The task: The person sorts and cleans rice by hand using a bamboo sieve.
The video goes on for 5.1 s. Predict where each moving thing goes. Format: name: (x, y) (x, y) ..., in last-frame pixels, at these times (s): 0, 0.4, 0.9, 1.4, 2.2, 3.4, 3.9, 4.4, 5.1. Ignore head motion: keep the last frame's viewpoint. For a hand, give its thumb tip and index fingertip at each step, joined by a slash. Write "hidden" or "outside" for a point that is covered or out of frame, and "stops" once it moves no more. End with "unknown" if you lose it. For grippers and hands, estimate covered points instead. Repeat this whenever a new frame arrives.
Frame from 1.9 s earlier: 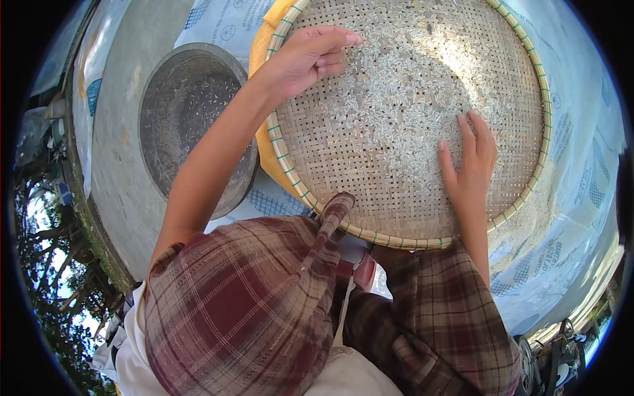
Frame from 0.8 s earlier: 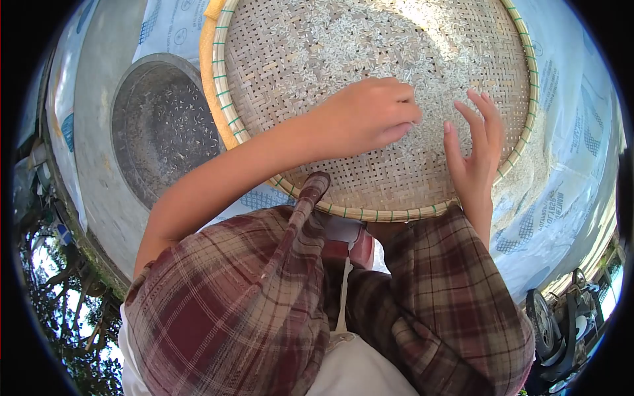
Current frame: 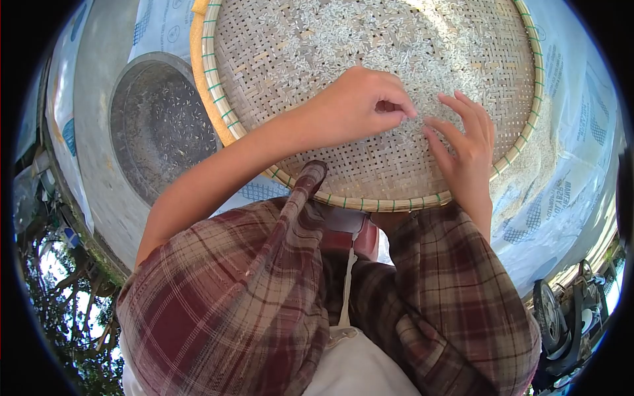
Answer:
pinch of rice husks: (409, 117) (404, 118) (398, 120) (402, 112) (410, 97) (292, 10) (371, 35) (376, 28) hidden
left hand: (403, 120)/(400, 114) (391, 139)/(391, 132) (394, 128)/(393, 121) (389, 139)/(393, 134) (403, 94)/(410, 98) (284, 10)/(304, 29) (369, 37)/(369, 32) (365, 29)/(362, 33) (219, 17)/(226, 24)
right hand: (432, 133)/(435, 122) (425, 135)/(426, 128) (430, 135)/(432, 130) (427, 133)/(431, 128) (441, 128)/(446, 124) (435, 93)/(440, 71) (410, 73)/(411, 37) (395, 85)/(397, 44) (404, 91)/(412, 51)

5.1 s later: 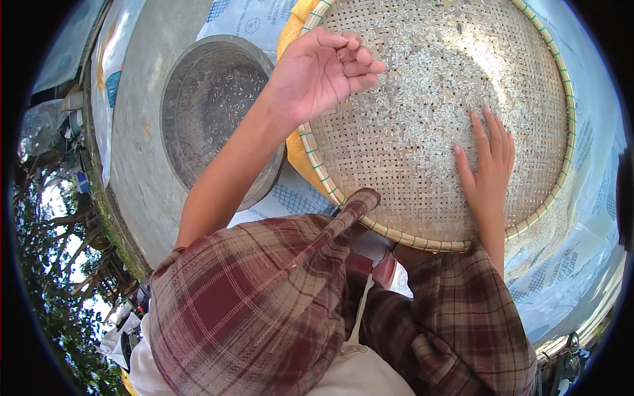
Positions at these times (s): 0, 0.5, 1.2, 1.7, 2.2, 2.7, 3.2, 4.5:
pinch of rice husks: hidden hidden (423, 82) (452, 88) (448, 99) (443, 112) hidden hidden
left hand: (337, 35)/(345, 45) (193, 74)/(206, 66) (420, 89)/(420, 78) (446, 94)/(453, 89) (443, 137)/(446, 130) (440, 119)/(435, 116) (423, 97)/(437, 104) (419, 143)/(424, 135)
right hand: (460, 147)/(475, 115) (461, 146)/(475, 114) (469, 130)/(480, 99) (474, 137)/(486, 110) (461, 150)/(464, 129) (447, 162)/(451, 133) (459, 153)/(464, 134) (436, 168)/(443, 132)

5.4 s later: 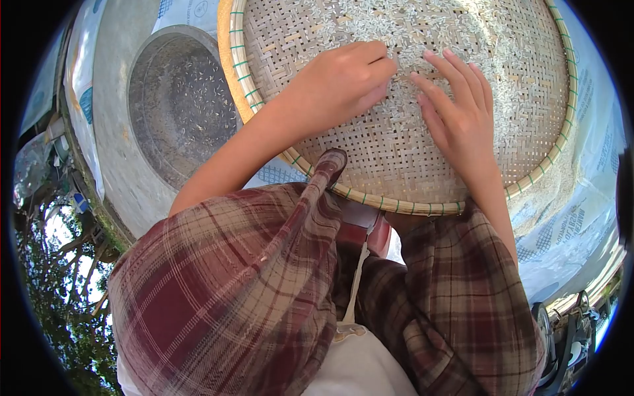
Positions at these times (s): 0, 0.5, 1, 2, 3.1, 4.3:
pinch of rice husks: hidden (399, 75) (371, 60) (391, 75) hidden hidden
left hand: (380, 85)/(383, 77) (384, 85)/(384, 74) (370, 66)/(377, 57) (386, 76)/(391, 74) (187, 93)/(180, 82) (343, 39)/(340, 5)
right hand: (421, 101)/(417, 78) (412, 91)/(410, 82) (411, 84)/(408, 79) (428, 87)/(429, 78) (431, 104)/(437, 84) (430, 108)/(443, 70)

